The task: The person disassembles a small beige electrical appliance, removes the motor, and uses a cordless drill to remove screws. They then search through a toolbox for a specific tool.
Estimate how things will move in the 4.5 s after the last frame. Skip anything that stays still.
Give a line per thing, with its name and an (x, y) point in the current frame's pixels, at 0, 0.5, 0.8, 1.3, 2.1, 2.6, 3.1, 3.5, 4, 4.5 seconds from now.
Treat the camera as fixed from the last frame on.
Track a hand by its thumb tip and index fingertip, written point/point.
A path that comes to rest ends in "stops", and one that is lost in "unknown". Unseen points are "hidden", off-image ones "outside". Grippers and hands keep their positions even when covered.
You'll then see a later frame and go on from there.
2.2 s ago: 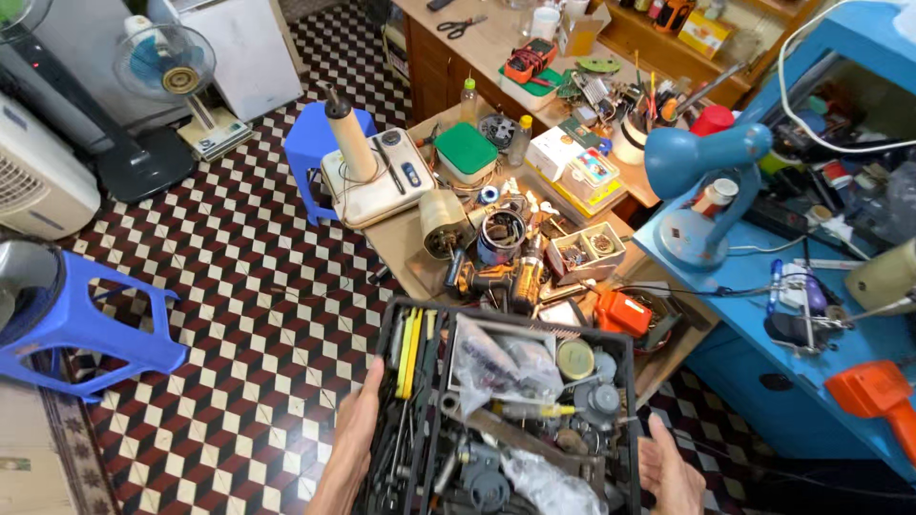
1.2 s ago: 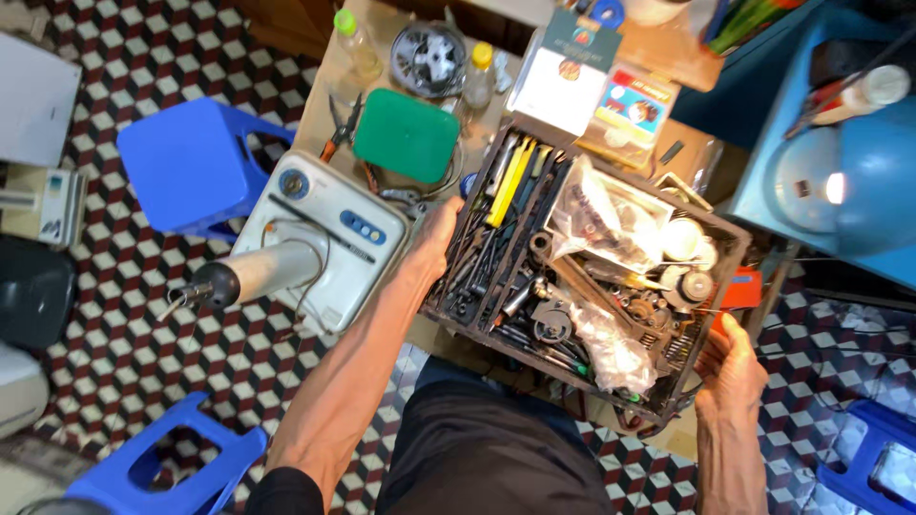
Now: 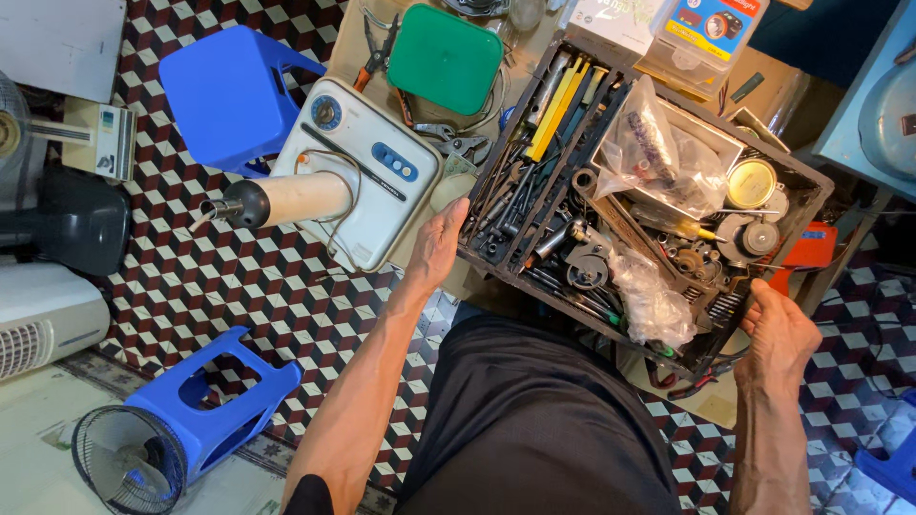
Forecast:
black plastic tool crate: (644, 205) (621, 202) stops
left hand: (461, 203)/(474, 194) (465, 205)/(486, 196) (462, 206)/(479, 196) (458, 201)/(479, 191) (455, 203)/(473, 197) (454, 204)/(472, 197) (451, 202)/(471, 194) (449, 200)/(468, 196) (460, 209)/(469, 207) (501, 230)/(482, 200)
right hand: (758, 283)/(749, 291) (629, 269)/(633, 258) (511, 217)/(490, 191) (538, 223)/(515, 195) (524, 209)/(516, 195) (525, 188)/(517, 169) (510, 195)/(493, 177) (519, 214)/(501, 195) (469, 278)/(477, 244) (486, 298)/(475, 261)

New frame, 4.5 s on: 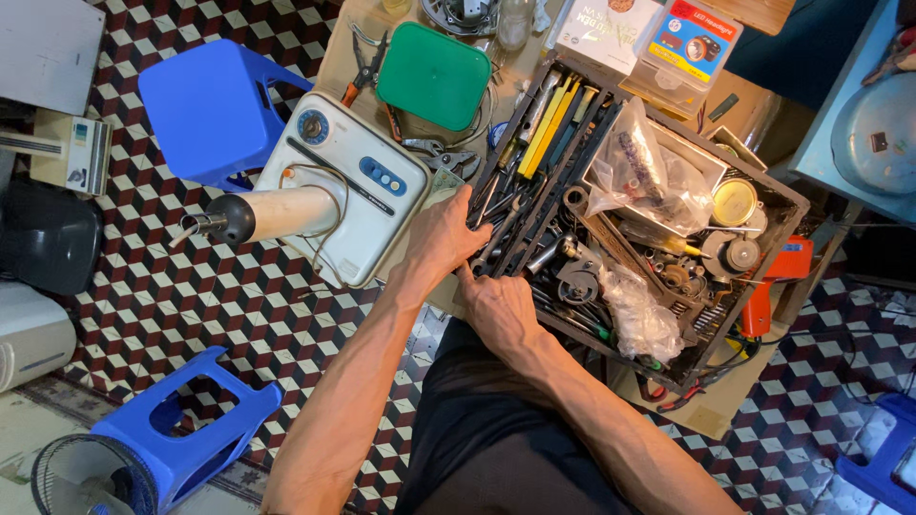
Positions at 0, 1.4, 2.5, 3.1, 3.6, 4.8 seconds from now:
long black wrench: (501, 229) (501, 229) (496, 237) (481, 233) (484, 208) (477, 198)
left hand: (488, 226)/(468, 198) (486, 210)/(465, 207) (477, 219)/(465, 204) (491, 214)/(478, 195) (479, 210)/(477, 198) (478, 203)/(478, 190)
right hand: (476, 294)/(464, 258) (470, 287)/(462, 261) (481, 266)/(493, 247) (472, 255)/(488, 241) (475, 247)/(496, 236) (458, 245)/(484, 236)

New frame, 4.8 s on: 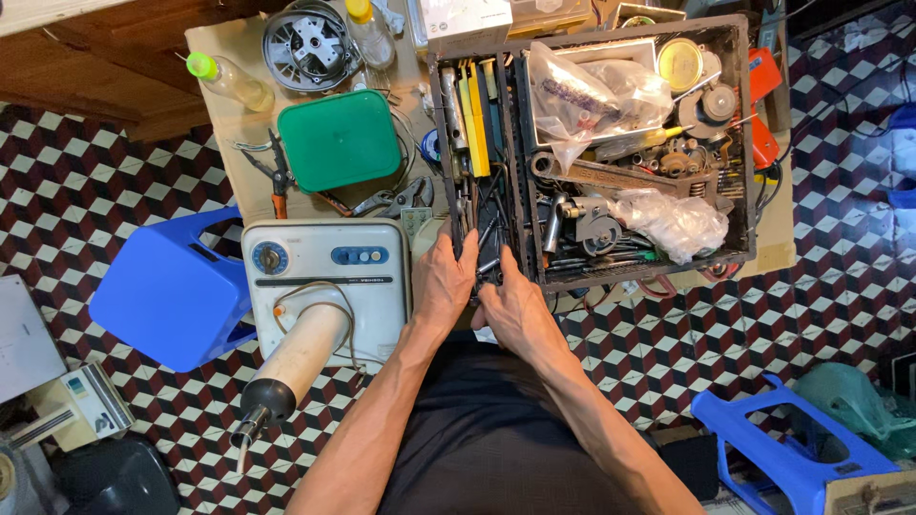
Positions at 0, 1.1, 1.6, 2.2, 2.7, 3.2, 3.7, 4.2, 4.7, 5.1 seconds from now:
long black wrench: (467, 217) (466, 218) (464, 210) (464, 189) (458, 175) (457, 174) (455, 173) (452, 171) (458, 181) (459, 178)
left hand: (472, 235)/(461, 220) (481, 239)/(462, 225) (481, 232)/(462, 238) (485, 224)/(473, 215) (483, 228)/(467, 200) (484, 228)/(464, 192) (483, 229)/(470, 205) (483, 226)/(467, 202) (487, 236)/(473, 207) (488, 232)/(468, 197)
right hand: (491, 288)/(502, 251) (491, 269)/(495, 267) (505, 315)/(507, 273) (511, 188)/(516, 169) (477, 128)/(501, 115) (470, 135)/(482, 102) (538, 109)/(532, 97) (466, 127)/(456, 75) (463, 128)/(467, 51) (474, 164)/(478, 88)

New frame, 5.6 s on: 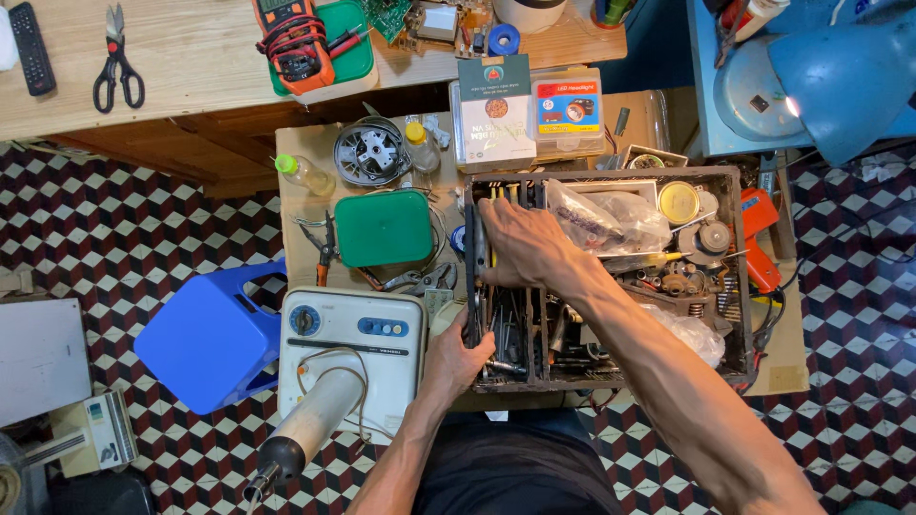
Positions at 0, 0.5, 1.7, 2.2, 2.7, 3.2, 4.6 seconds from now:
yellow-handled screwdriver: hidden hidden (498, 209) (496, 255) (509, 262) hidden (501, 275)
right hand: (484, 276)/(496, 220) (497, 289)/(505, 260) (524, 211)/(515, 198) (506, 254)/(514, 245) (495, 257)/(506, 252) (497, 267)/(510, 268) (502, 290)/(510, 270)

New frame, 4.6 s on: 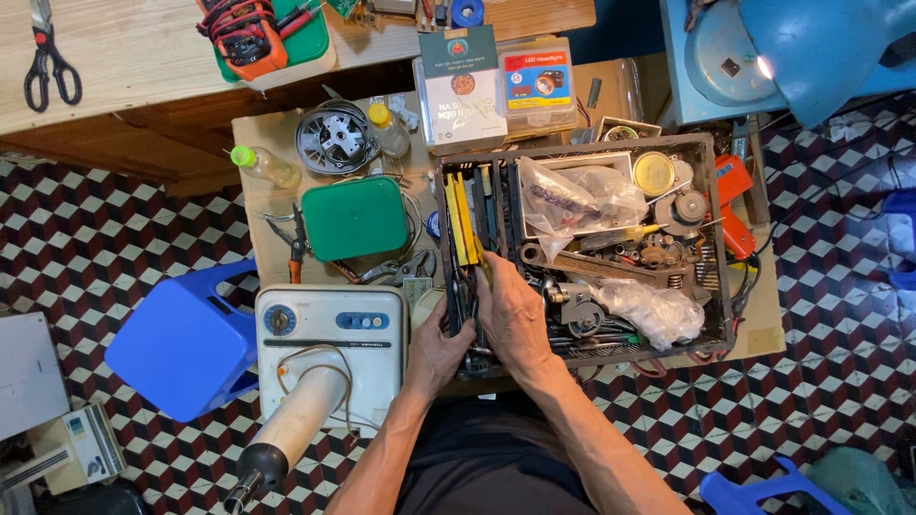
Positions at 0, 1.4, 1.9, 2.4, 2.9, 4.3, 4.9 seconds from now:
crumpled whitish plastic bag: (651, 310) (651, 310) (651, 310) (648, 291) (737, 302) (673, 226) (673, 226)
dark grey gearbox housing: (581, 315) (581, 315) (581, 315) (581, 315) (581, 315) hidden (654, 267)
yellow-handled screwdriver: (482, 257) (466, 213) (477, 247) stops
long black wrench: (451, 279) (445, 265) (444, 269) (455, 276) (468, 290) (474, 311) (474, 313)
left hand: (472, 322)/(463, 292) (479, 309)/(460, 277) (470, 307)/(462, 297) (478, 313)/(468, 301) (496, 323)/(483, 318) (501, 340)/(494, 335) (504, 341)/(493, 331)
right hand: (483, 276)/(490, 255) (471, 271)/(483, 245) (527, 303)/(542, 275) (668, 300)/(674, 290) (789, 293)/(735, 275) (637, 348)/(634, 295) (690, 301)/(687, 265)

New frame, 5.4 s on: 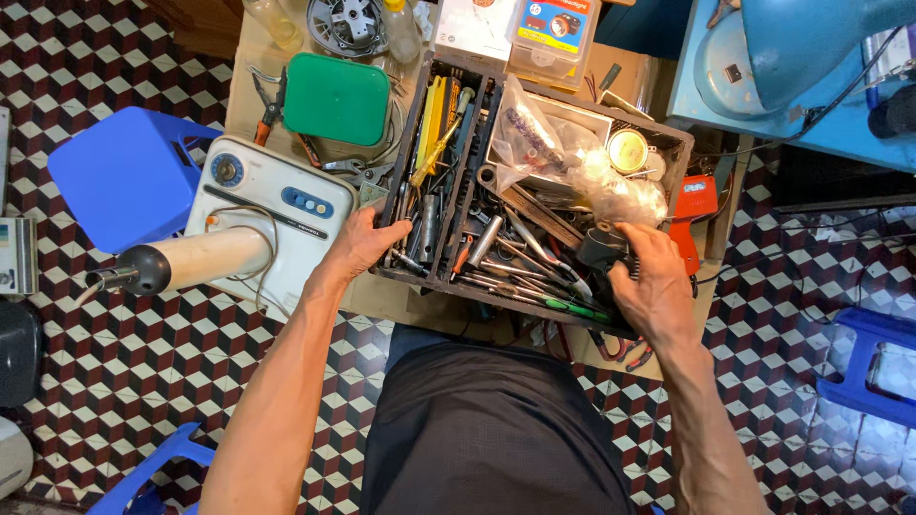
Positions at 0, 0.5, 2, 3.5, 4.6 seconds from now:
metal tubular socket wrench: (485, 239) hidden (562, 332) (558, 353) (568, 288)
right hand: (623, 261)/(628, 224) (500, 263)/(482, 243) (572, 334)/(566, 303) (559, 335)/(558, 302) (553, 277)/(558, 270)

